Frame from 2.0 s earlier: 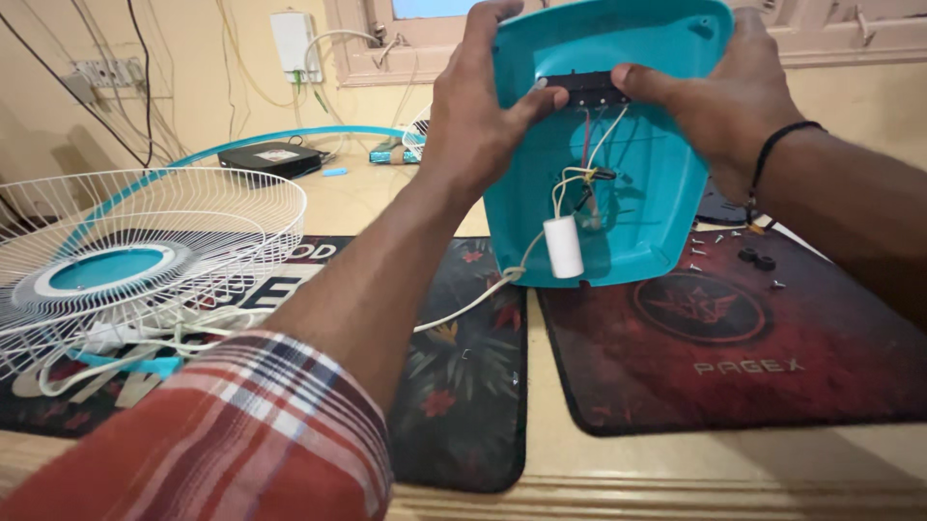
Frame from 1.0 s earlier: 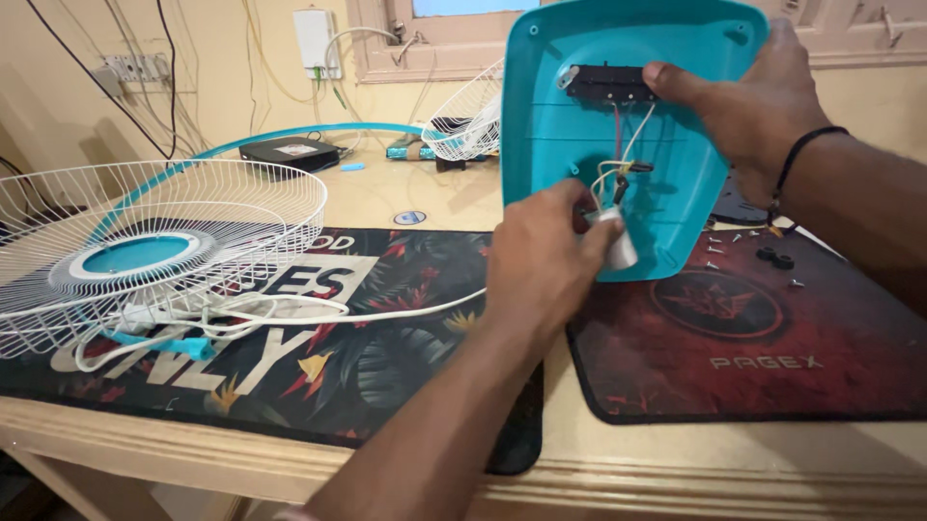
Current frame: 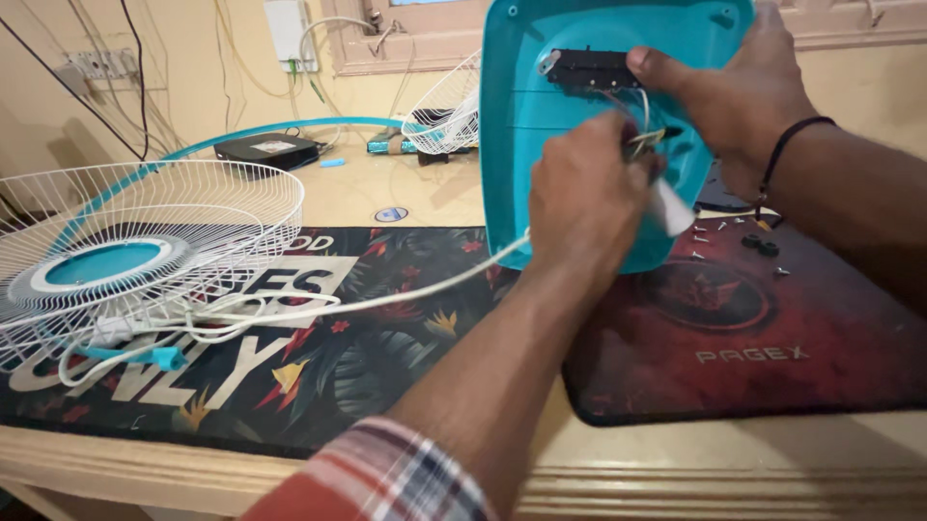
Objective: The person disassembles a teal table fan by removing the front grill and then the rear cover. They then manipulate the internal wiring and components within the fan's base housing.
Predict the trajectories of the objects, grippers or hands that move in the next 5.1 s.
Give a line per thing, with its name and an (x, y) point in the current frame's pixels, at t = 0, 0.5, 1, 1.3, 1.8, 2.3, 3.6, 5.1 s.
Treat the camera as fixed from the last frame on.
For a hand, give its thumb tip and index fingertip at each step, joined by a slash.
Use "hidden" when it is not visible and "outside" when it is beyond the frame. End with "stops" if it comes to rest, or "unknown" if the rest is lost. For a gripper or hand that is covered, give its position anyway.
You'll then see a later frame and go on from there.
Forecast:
teal fan base housing: (608, 127) (611, 134) (600, 130) (601, 129) (610, 131) (604, 134) (611, 108) (609, 124)
white power cord with plug: (232, 316) (232, 316) (153, 322) (227, 301) (364, 278) (369, 297) (370, 302) (464, 304)
left hand: (667, 149)/(638, 134) (459, 280)/(423, 229) (364, 295)/(336, 280) (416, 237)/(391, 238) (545, 226)/(554, 212) (566, 297)/(538, 269) (545, 247)/(543, 231) (614, 138)/(547, 101)
right hand: (641, 66)/(705, 10) (643, 67)/(699, 24) (634, 64)/(699, 25) (631, 61)/(698, 21) (638, 66)/(699, 26) (635, 58)/(684, 8) (660, 19)/(715, 7) (646, 32)/(679, 17)

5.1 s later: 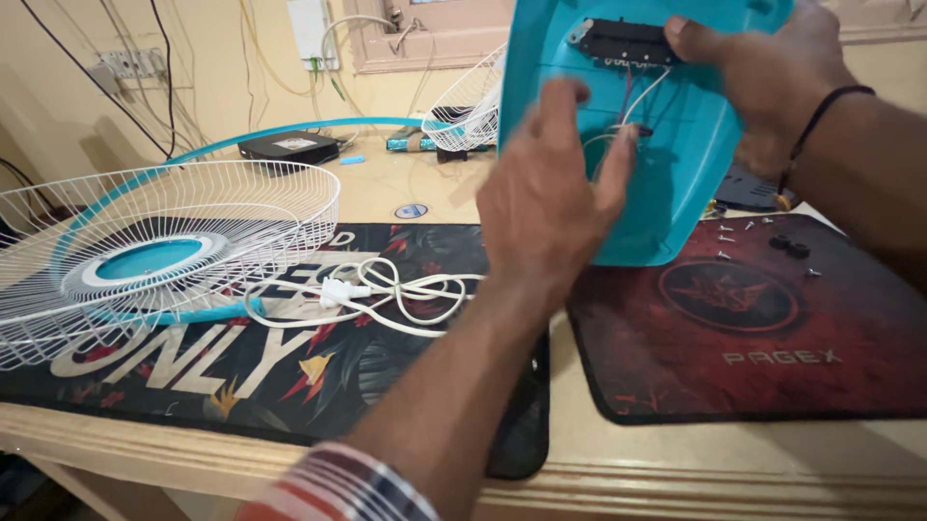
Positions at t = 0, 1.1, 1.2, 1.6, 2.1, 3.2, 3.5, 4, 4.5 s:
left hand: (641, 132)/(573, 96) (618, 62)/outside (620, 65)/outside (622, 65)/(541, 6) (622, 62)/(545, 22) (625, 70)/outside (623, 70)/outside (620, 67)/outside (631, 62)/outside
right hand: (674, 25)/(709, 9) (670, 44)/(673, 18) (671, 49)/(671, 23) (673, 44)/(703, 8) (690, 76)/(703, 35) (693, 70)/(696, 36) (712, 94)/(726, 64) (837, 219)/(818, 201) (730, 236)/(723, 237)

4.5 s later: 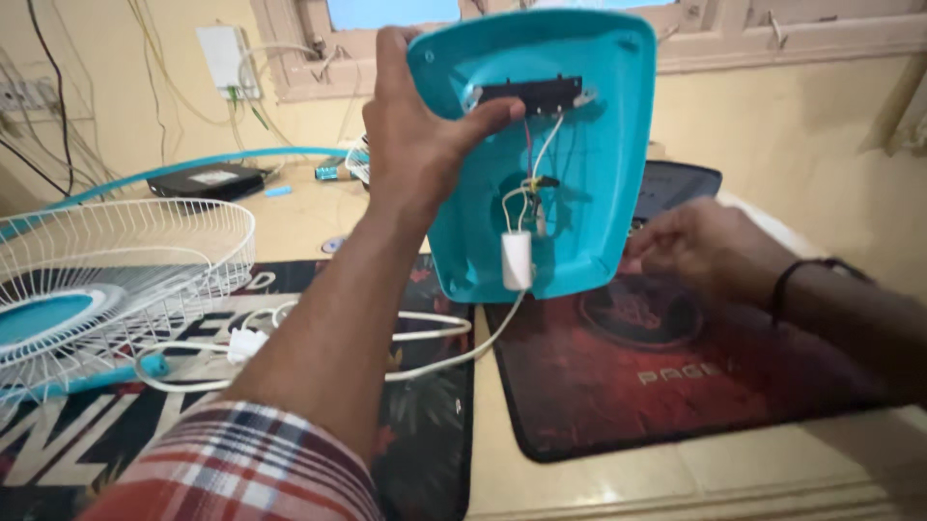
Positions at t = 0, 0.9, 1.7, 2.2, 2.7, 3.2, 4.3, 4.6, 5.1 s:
small silver screw: hidden hidden (650, 91) (569, 98) stops
right hand: (639, 260)/(633, 260) (641, 259)/(635, 262) (672, 98)/(680, 89) (600, 103)/(611, 95) (586, 97)/(595, 95) (583, 94)/(595, 94) (578, 88)/(588, 93) (582, 96)/(586, 91) (580, 91)/(601, 108)

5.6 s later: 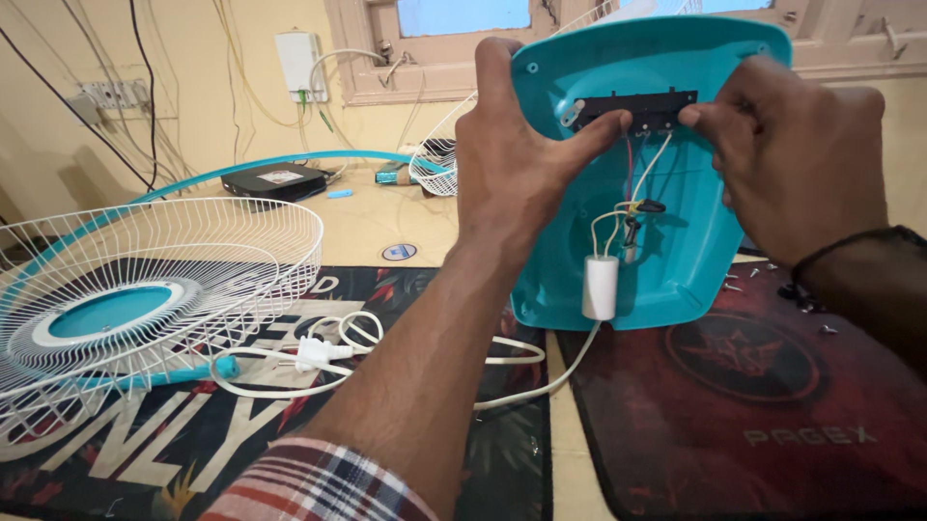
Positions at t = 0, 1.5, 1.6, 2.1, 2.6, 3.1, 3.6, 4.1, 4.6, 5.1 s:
small silver screw: (682, 114) (702, 112) (703, 110) (690, 115) (694, 103) (700, 104) (689, 110) (685, 105) (683, 111) (689, 114)
right hand: (686, 107)/(717, 138) (701, 134)/(744, 128) (721, 113)/(753, 82) (700, 99)/(720, 111) (705, 95)/(725, 117) (704, 117)/(735, 94) (706, 101)/(727, 109) (693, 97)/(728, 110) (702, 112)/(707, 102) (706, 104)/(722, 114)

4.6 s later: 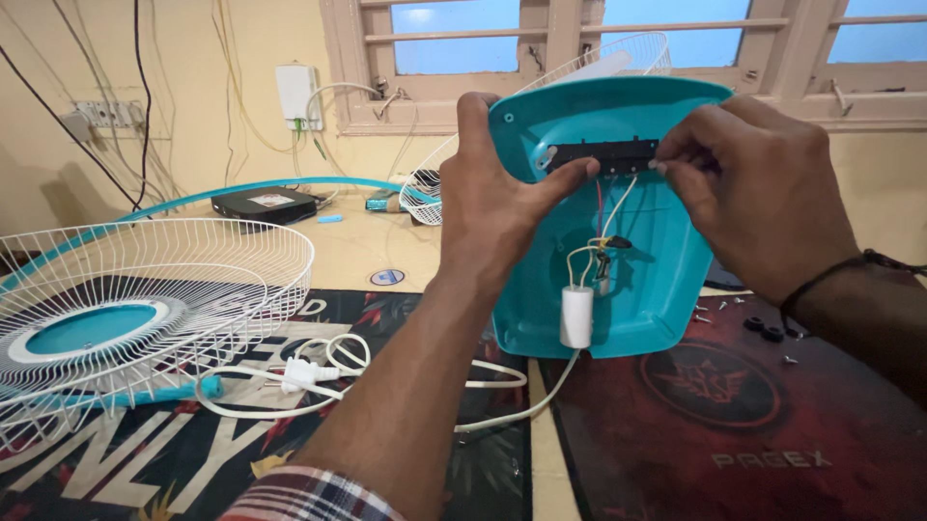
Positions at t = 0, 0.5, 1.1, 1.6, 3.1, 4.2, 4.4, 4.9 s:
teal fan base housing: (605, 217) (610, 219) (610, 218) (611, 216) (623, 218) (621, 218) (621, 218) (625, 211)
small silver screw: (653, 164) (659, 166) (659, 164) (658, 167) (685, 162) (692, 152) (691, 151) (684, 150)
small silver screw: (789, 359) (789, 359) (789, 359) (789, 359) (789, 359) (798, 357) (794, 336) (760, 180)
left hand: (600, 166)/(506, 112) (603, 169)/(507, 116) (603, 168)/(508, 114) (604, 168)/(513, 115) (615, 167)/(526, 110) (618, 161)/(525, 109) stops
right hand: (670, 165)/(674, 156) (673, 158)/(687, 167) (669, 160)/(690, 172) (679, 160)/(686, 162) (829, 277)/(824, 278) (805, 355)/(807, 344) (797, 335)/(802, 337) (772, 186)/(766, 182)

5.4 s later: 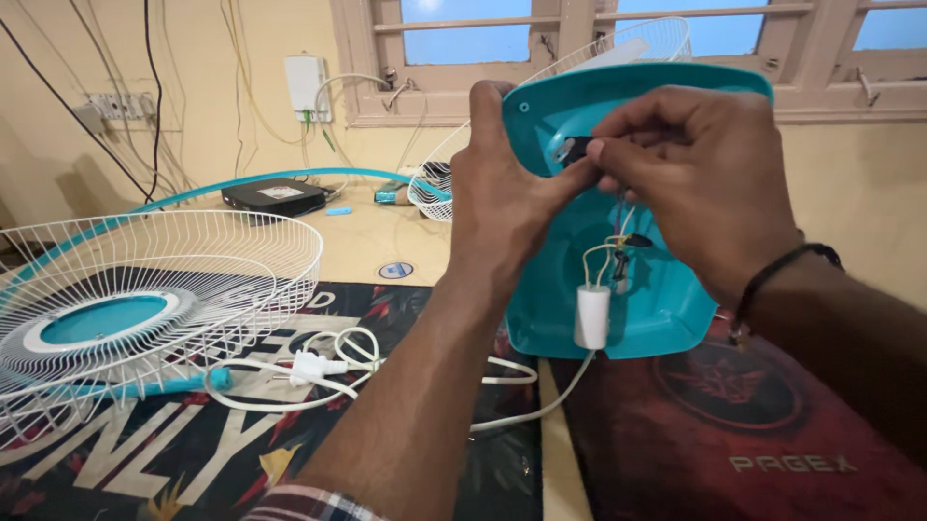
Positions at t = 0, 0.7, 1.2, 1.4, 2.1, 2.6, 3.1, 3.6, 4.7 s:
small silver screw: (588, 146) (564, 157) (560, 154) (561, 152) (562, 155) (561, 154) (562, 151) (571, 153) (566, 159)
left hand: (608, 154)/(524, 100) (604, 157)/(523, 96) (595, 156)/(519, 97) (589, 154)/(521, 96) (585, 156)/(527, 90) (587, 158)/(526, 92) (580, 152)/(524, 92) (574, 156)/(524, 89) (575, 161)/(520, 95)
right hand: (598, 146)/(596, 141) (578, 160)/(577, 148) (574, 159)/(573, 145) (572, 154)/(575, 138) (568, 154)/(586, 160) (567, 155)/(595, 166) (560, 144)/(592, 166) (574, 162)/(611, 141) (574, 162)/(590, 153)

